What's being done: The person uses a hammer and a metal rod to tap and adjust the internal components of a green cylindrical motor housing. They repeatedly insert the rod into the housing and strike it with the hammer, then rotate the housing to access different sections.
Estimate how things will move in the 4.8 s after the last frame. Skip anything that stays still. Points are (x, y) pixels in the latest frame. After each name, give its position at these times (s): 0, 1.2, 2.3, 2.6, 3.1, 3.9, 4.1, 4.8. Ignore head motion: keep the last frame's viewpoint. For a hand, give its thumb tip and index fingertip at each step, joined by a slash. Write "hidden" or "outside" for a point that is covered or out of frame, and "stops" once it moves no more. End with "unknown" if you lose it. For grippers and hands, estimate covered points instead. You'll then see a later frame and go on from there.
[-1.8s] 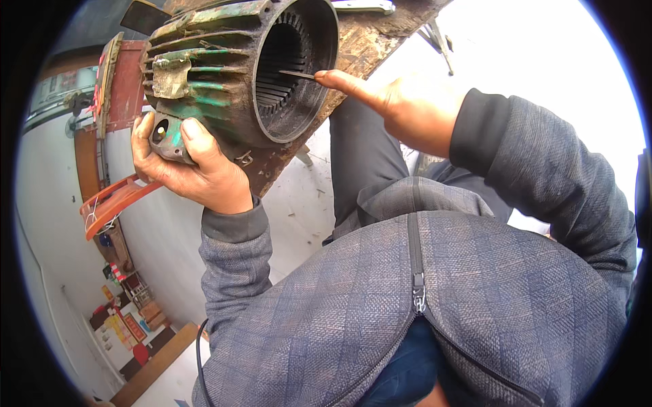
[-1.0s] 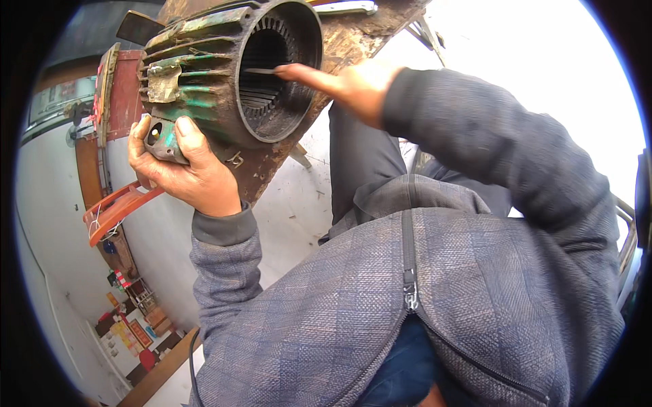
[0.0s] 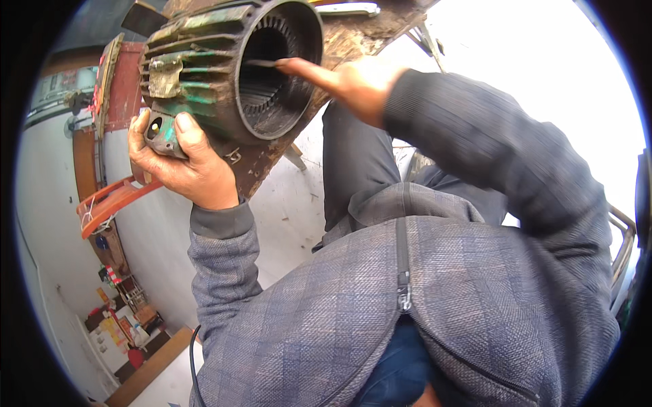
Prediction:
green finned motor housing: (230, 71) (227, 64) (231, 70) (233, 81) (233, 80) (234, 84) (232, 88) (230, 96)
flat metal file: (267, 64) hidden (485, 145) (469, 135) (468, 135) (468, 134) stops
left hand: (182, 113)/(145, 114) (190, 104)/(149, 104) (186, 107)/(145, 108) (186, 122)/(141, 120) (177, 127)/(139, 118) (162, 121)/(141, 114) (155, 129)/(140, 117) (153, 147)/(138, 124)
right hand: (355, 82)/(286, 63) (301, 74)/(260, 58) (494, 166)/(493, 156) (479, 156)/(475, 151) (478, 156)/(473, 151) (477, 159)/(471, 151) stops

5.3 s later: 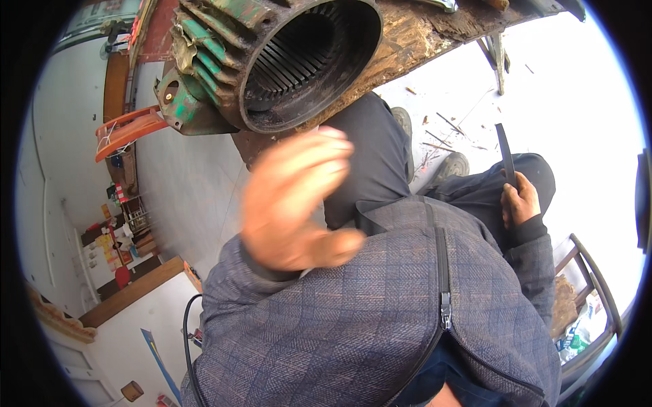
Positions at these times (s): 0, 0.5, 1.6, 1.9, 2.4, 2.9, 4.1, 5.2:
green finned motor housing: (270, 59) (267, 48) (264, 41) (263, 39) (263, 41) (262, 46) (273, 30) (283, 26)
flat metal file: (506, 157) (511, 157) (510, 156) (511, 156) (511, 156) (511, 156) (515, 153) (486, 158)
left hand: (365, 220)/(320, 144) (377, 112)/(334, 83) (421, 103)/(372, 77) (417, 54)/(374, 53) (422, 39)/(389, 35) (435, 62)/(407, 46) (163, 68)/(151, 27) (206, 3)/outside
right hand: (507, 186)/(504, 175) (509, 186)/(506, 173) (509, 186)/(505, 171) (510, 184)/(505, 172) (510, 184)/(506, 173) (510, 185)/(506, 173) (513, 181)/(511, 170) (492, 183)/(495, 184)

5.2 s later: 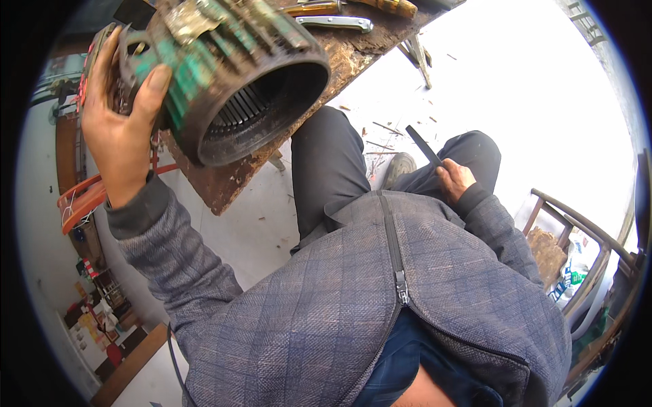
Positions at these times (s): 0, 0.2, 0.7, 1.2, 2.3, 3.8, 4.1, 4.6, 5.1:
green finned motor housing: (226, 73) (258, 69) (268, 54) (270, 50) (277, 53) (269, 68) (270, 68) (268, 72) (269, 63)
flat metal file: (426, 149) (418, 151) (372, 90) (290, 65) hidden (325, 55) (297, 45) (301, 64) (273, 46)
left hand: (168, 60)/(127, 30) (223, 11)/outside outside outside outside outside outside outside outside
right hand: (438, 169)/(441, 169) (436, 172)/(440, 174) (404, 122)/(378, 79) (350, 85)/(305, 61) (346, 70)/(300, 46) (366, 74)/(316, 55) (354, 70)/(301, 51) (362, 75)/(310, 56) (342, 64)/(300, 43)

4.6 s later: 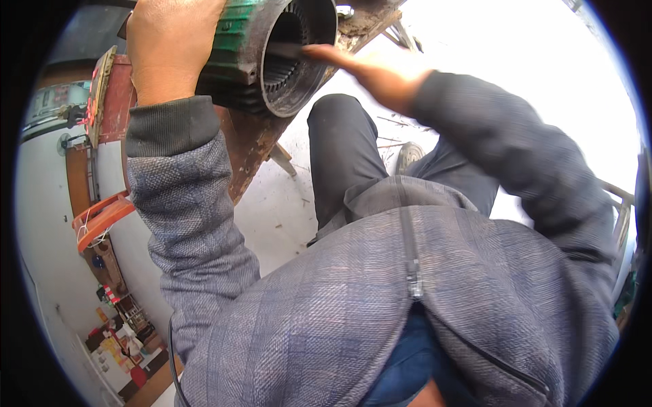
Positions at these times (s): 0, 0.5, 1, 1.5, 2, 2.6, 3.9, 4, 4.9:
flat metal file: (291, 51) (266, 42) (320, 34) (303, 41) (286, 49) (245, 74) (460, 114) (460, 93) (268, 71)
left hand: outside outside outside outside outside outside (205, 2)/outside outside (208, 3)/outside
right hand: (349, 53)/(298, 42) (330, 50)/(290, 37) (361, 49)/(315, 34) (321, 69)/(281, 54) (334, 76)/(292, 59) (304, 77)/(265, 67) (456, 107)/(449, 106) (473, 116)/(466, 115) (339, 85)/(279, 61)

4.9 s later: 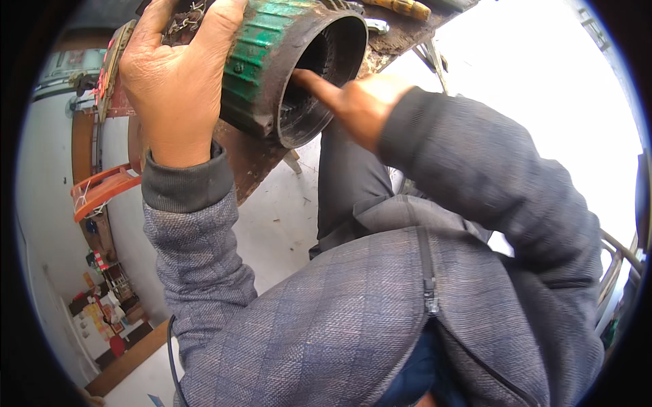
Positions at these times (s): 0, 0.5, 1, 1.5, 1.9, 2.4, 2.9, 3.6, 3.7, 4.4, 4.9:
flat metal file: (291, 77) (328, 89) (275, 64) (321, 81) (324, 74) (323, 73) (323, 72) (307, 68) (287, 64) (281, 53) (330, 60)
left hand: (235, 1)/outside outside outside outside outside outside outside outside outside stops
right hand: (362, 103)/(304, 69) (369, 108)/(315, 86) (354, 97)/(296, 65) (379, 101)/(316, 74) (382, 107)/(335, 78) (339, 80)/(286, 60) (371, 96)/(322, 71) (371, 89)/(317, 70) (389, 89)/(327, 69) (351, 79)/(297, 58) (383, 87)/(332, 62)

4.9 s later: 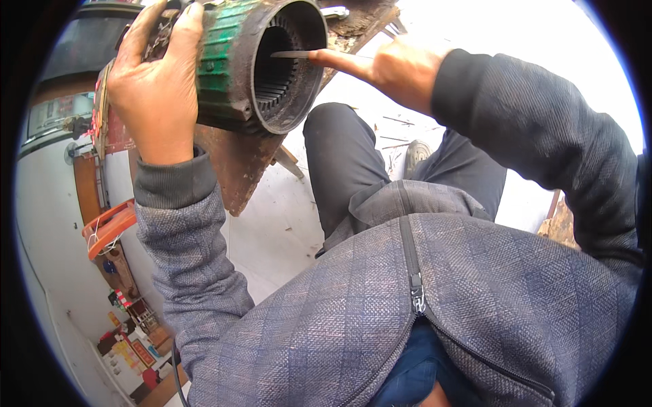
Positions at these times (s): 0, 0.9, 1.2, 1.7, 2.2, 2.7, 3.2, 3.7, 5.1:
green finned motor housing: (253, 65) (248, 61) (250, 58) (249, 52) (250, 48) (252, 40) (255, 41) (258, 45) (261, 24)
flat metal file: (297, 54) (273, 45) (276, 45) (284, 41) (282, 39) (438, 111) (416, 121) (412, 120) (417, 127)
left hand: (190, 13)/outside (195, 10)/(173, 0) (198, 6)/outside outside outside outside outside outside outside
right hand: (354, 68)/(300, 55) (324, 42)/(270, 44) (333, 44)/(276, 44) (327, 52)/(288, 40) (345, 52)/(303, 38) (456, 139)/(448, 105) (426, 143)/(418, 115) (420, 142)/(414, 113) (423, 146)/(419, 121)

